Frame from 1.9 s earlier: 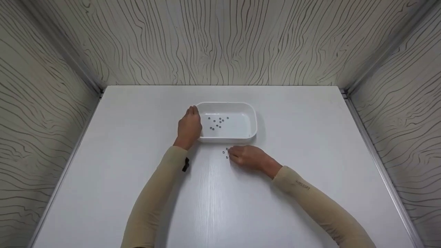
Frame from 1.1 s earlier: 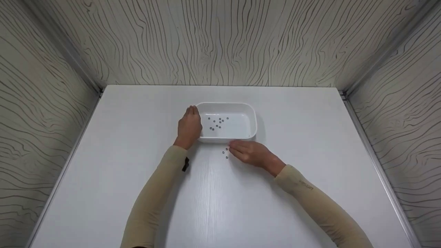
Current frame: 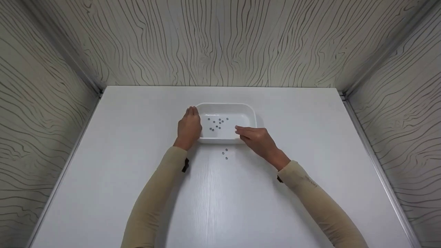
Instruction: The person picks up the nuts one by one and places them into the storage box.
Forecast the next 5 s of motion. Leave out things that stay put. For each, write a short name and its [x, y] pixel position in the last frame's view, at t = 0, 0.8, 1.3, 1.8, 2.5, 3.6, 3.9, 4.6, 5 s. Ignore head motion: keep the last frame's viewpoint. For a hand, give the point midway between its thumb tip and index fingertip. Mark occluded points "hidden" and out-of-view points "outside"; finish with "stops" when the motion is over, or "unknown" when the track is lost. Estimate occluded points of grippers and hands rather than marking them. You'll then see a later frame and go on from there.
small metal nut: hidden [237, 124] [235, 122] [235, 121] [232, 116] stops
right hand: [243, 139] [243, 129] [240, 126] [240, 124] [241, 124] [239, 131] [236, 137] [233, 151] [231, 160]

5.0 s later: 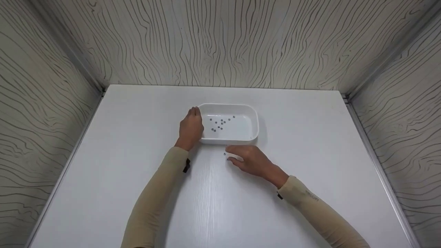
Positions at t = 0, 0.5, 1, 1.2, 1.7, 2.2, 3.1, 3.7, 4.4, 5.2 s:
small metal nut: [227, 159] hidden hidden hidden hidden hidden hidden hidden hidden [235, 121]
right hand: [232, 161] [232, 167] [233, 168] [236, 169] [236, 169] [235, 169] [235, 162] [233, 155] [239, 137] [243, 124]

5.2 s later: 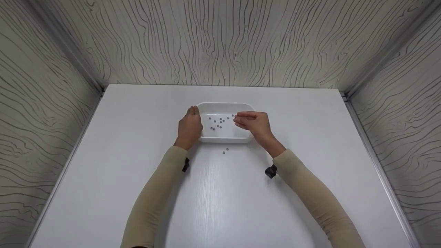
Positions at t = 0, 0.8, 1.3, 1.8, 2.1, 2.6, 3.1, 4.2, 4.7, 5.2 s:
right hand: [242, 123] [246, 119] [245, 119] [244, 121] [240, 132] [233, 151] [232, 159] [234, 160] [240, 162] [237, 161]

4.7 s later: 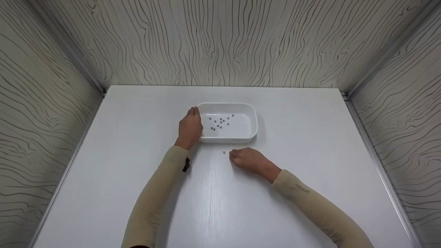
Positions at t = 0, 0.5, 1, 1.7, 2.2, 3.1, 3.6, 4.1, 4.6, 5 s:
right hand: [240, 162] [238, 160] [238, 158] [238, 149] [240, 140] [245, 130] [245, 127] [246, 127] [245, 124] [245, 122]

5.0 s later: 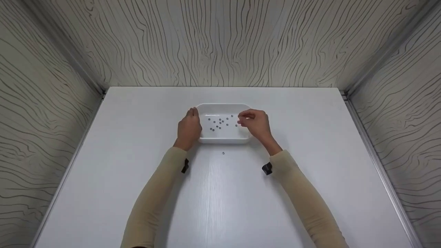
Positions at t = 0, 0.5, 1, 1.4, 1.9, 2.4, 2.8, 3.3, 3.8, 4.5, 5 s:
right hand: [244, 122] [232, 136] [227, 155] [227, 160] [227, 161] [230, 163] [231, 163] [232, 164] [231, 163] [233, 157] [234, 154]

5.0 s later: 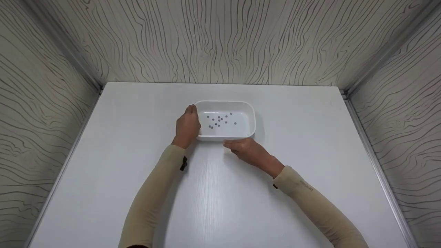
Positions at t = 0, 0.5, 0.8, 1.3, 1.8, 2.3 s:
small metal nut: hidden [229, 136] [231, 132] [232, 125] [234, 119] [234, 113]
right hand: [232, 152] [235, 143] [237, 137] [238, 129] [241, 122] [242, 116]

